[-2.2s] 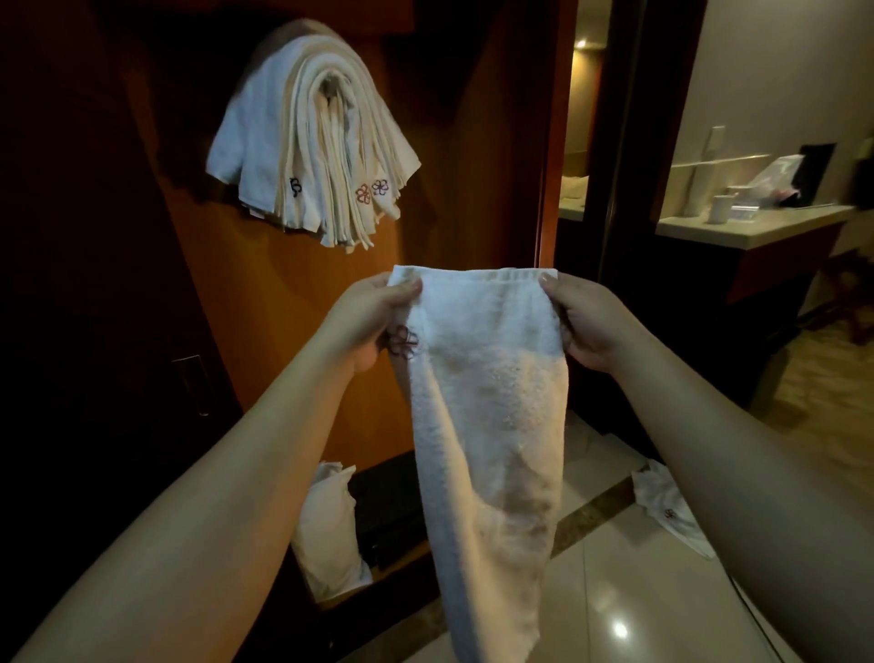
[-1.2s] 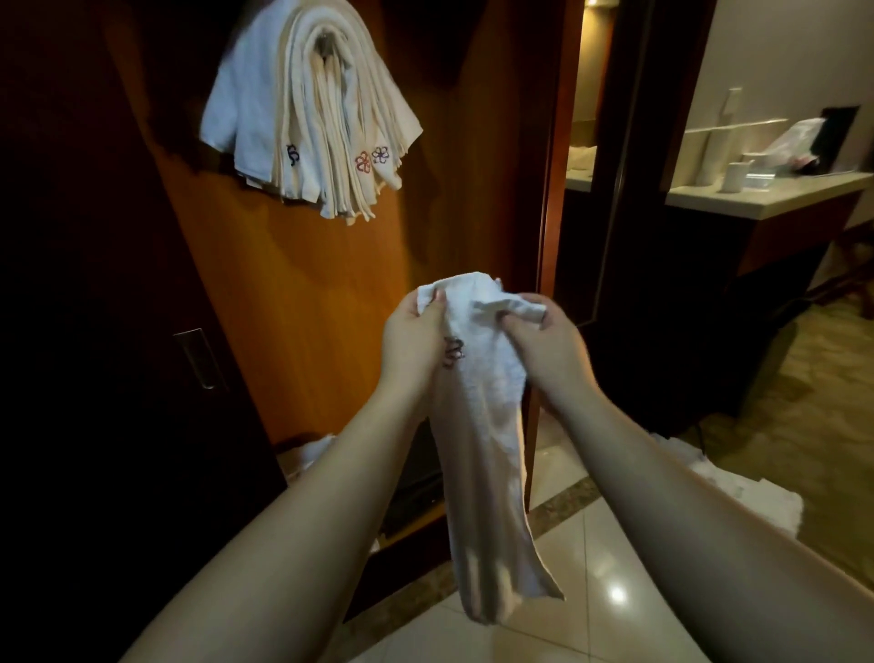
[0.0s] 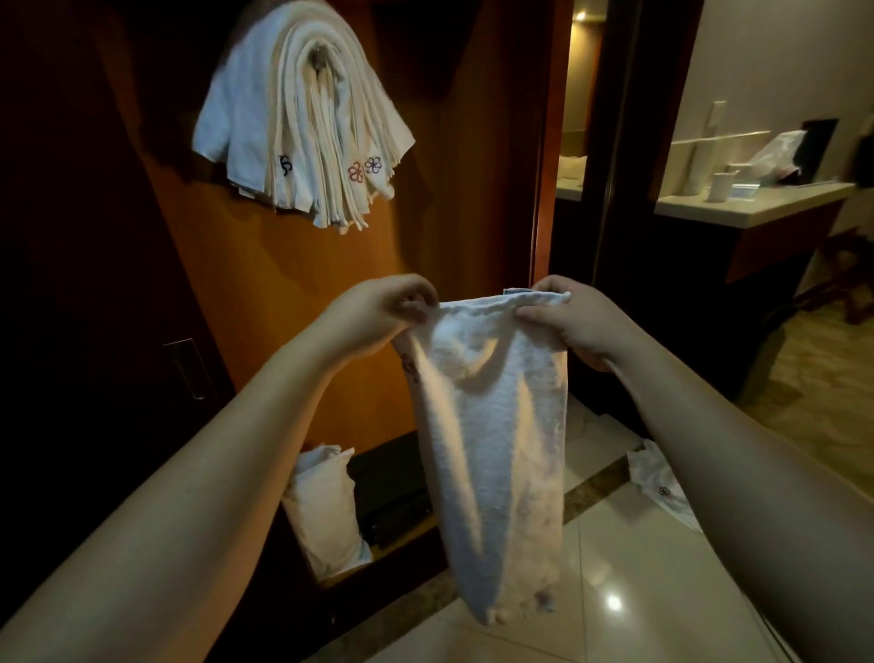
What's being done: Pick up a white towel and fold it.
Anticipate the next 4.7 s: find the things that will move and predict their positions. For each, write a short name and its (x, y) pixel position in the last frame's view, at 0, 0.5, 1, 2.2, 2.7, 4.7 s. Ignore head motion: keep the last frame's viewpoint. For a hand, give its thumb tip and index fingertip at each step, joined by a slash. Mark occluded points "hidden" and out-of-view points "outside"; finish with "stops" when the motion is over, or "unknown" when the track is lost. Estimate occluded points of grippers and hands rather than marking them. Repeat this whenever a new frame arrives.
white towel with flower embroidery: (497, 444) (522, 449) (533, 453) (492, 446) (491, 462) (451, 426)
left hand: (421, 311)/(441, 303) (447, 325)/(470, 309) (442, 340)/(427, 340) (449, 284)/(447, 289) (479, 310)/(487, 318) (467, 231)/(442, 226)
right hand: (513, 311)/(527, 305) (518, 302)/(541, 304) (532, 299)/(556, 300) (538, 283)/(526, 292) (519, 308)/(505, 304) (448, 358)/(442, 373)

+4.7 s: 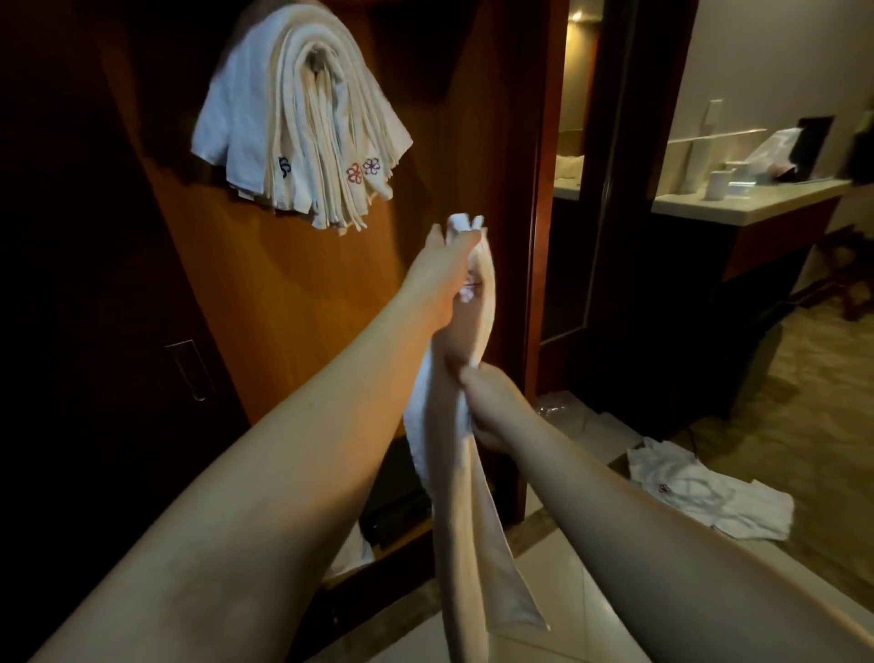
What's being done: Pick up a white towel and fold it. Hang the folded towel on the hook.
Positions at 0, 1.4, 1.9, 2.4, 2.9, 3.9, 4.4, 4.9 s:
white towel with flower embroidery: (452, 424) (519, 214) (555, 231) (510, 194) (372, 91) outside outside outside
left hand: (466, 231)/(441, 226) (419, 277)/(465, 291) (451, 251)/(452, 274) (401, 208)/(397, 222) (273, 70)/(276, 101) outside (223, 8)/(233, 19) (240, 56)/(258, 102)
right hand: (448, 356)/(443, 372) (611, 113)/(596, 152) (657, 199)/(648, 224) (615, 187)/(618, 206) (488, 93)/(483, 124) outside (382, 28)/(381, 48) (382, 76)/(382, 102)

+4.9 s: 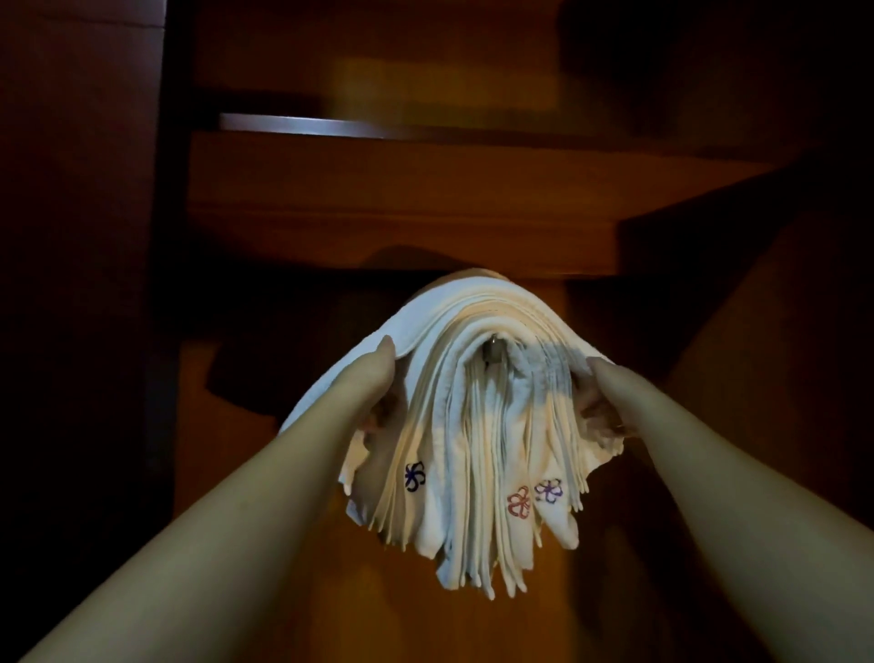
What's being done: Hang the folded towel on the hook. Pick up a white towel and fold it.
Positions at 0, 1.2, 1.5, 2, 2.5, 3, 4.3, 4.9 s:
white towel with flower embroidery: (475, 286) (512, 301) (270, 342) stops
left hand: (389, 345)/(400, 394) (412, 394)/(396, 394) outside outside unknown
right hand: (583, 365)/(579, 396) (626, 428)/(636, 432) outside unknown

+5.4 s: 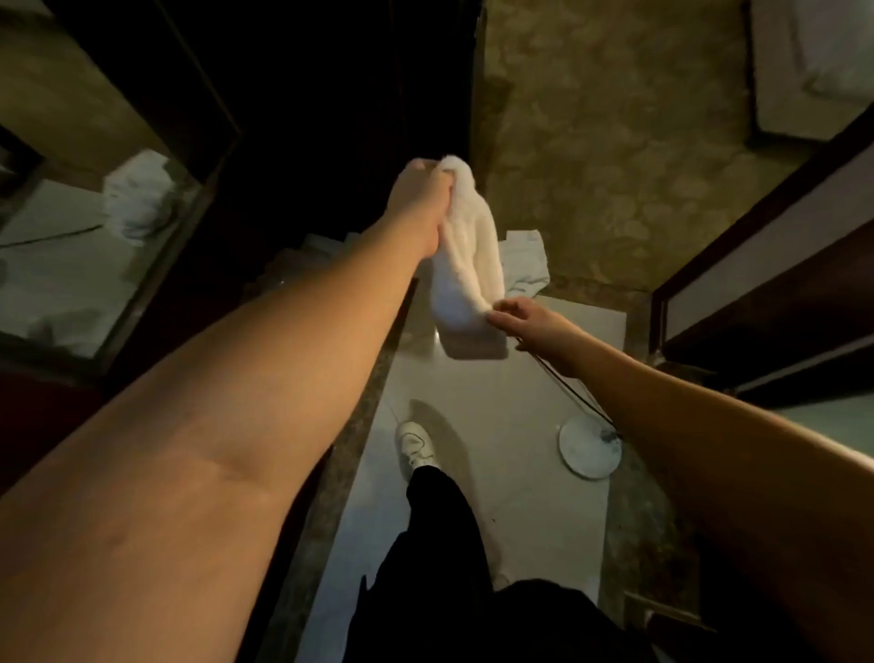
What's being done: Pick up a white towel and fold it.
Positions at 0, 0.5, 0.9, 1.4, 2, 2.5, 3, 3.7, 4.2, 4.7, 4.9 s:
white towel with flower embroidery: (466, 260) (359, 407) outside hidden hidden hidden hidden hidden hidden hidden hidden
left hand: (443, 168)/(445, 169) (136, 298)/(168, 286) unknown
right hand: (478, 315)/(483, 319) (422, 464)/(432, 458) unknown

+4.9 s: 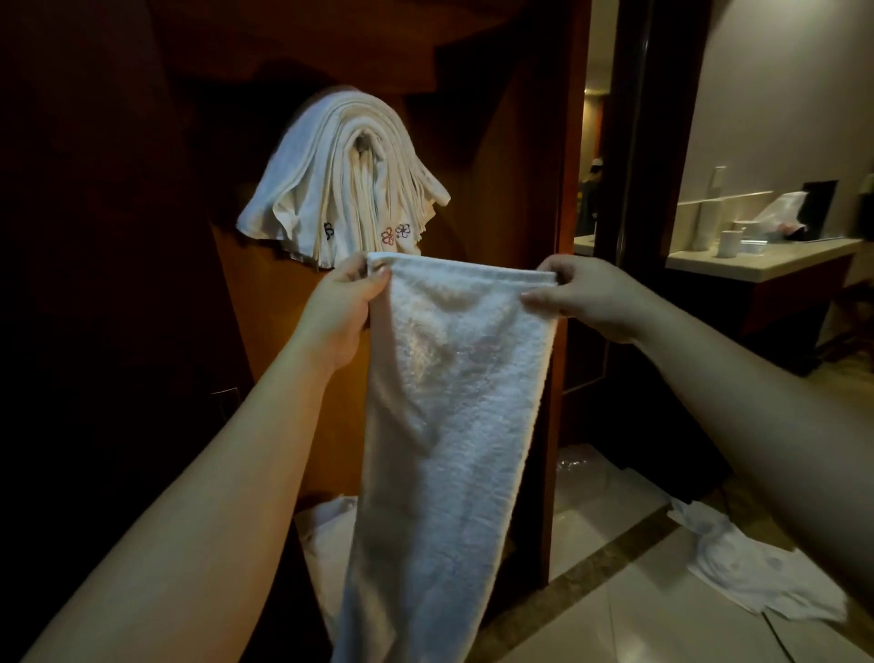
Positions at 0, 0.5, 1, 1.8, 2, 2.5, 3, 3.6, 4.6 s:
white towel with flower embroidery: (444, 444) (477, 455) (455, 521) (485, 534) (481, 540) (471, 560) (470, 555) (471, 505) (467, 444)
left hand: (387, 269)/(405, 262) (391, 306)/(404, 299) (396, 366)/(405, 363) (464, 407)/(469, 395) (461, 407)/(468, 392) (458, 381)/(479, 388) (443, 394)/(459, 382) (446, 340)/(444, 327) (442, 261)/(437, 262)
right hand: (518, 296)/(524, 286) (531, 307)/(514, 304) (506, 378)/(501, 381) (472, 385)/(453, 385) (474, 391)/(451, 391) (454, 441)/(455, 362) (464, 403)/(460, 370) (483, 375)/(461, 371) (468, 455)/(455, 437)

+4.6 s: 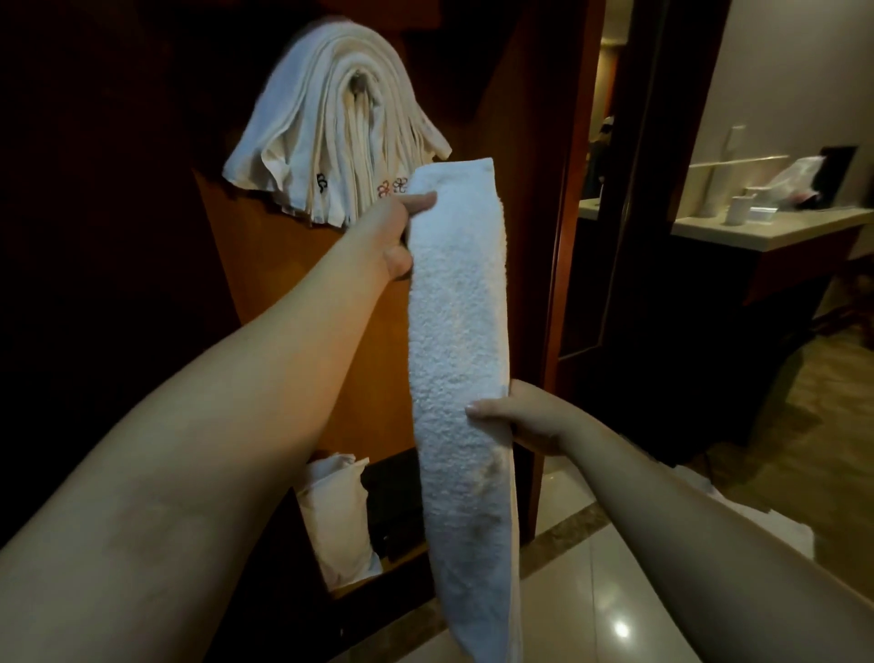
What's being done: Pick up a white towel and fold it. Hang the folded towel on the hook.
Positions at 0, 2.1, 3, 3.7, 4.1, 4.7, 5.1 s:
white towel with flower embroidery: (462, 403) (522, 167) (360, 17) outside (341, 15) (340, 9) (343, 6)
left hand: (441, 213)/(436, 214) (464, 178)/(471, 214) outside/(306, 37) outside (284, 11)/(280, 54) (297, 65)/(293, 84) outside/(298, 21)
right hand: (462, 414)/(449, 397) (586, 114)/(582, 146) outside/(441, 35) outside (399, 9)/(392, 38) (420, 43)/(418, 93) (396, 12)/(402, 25)

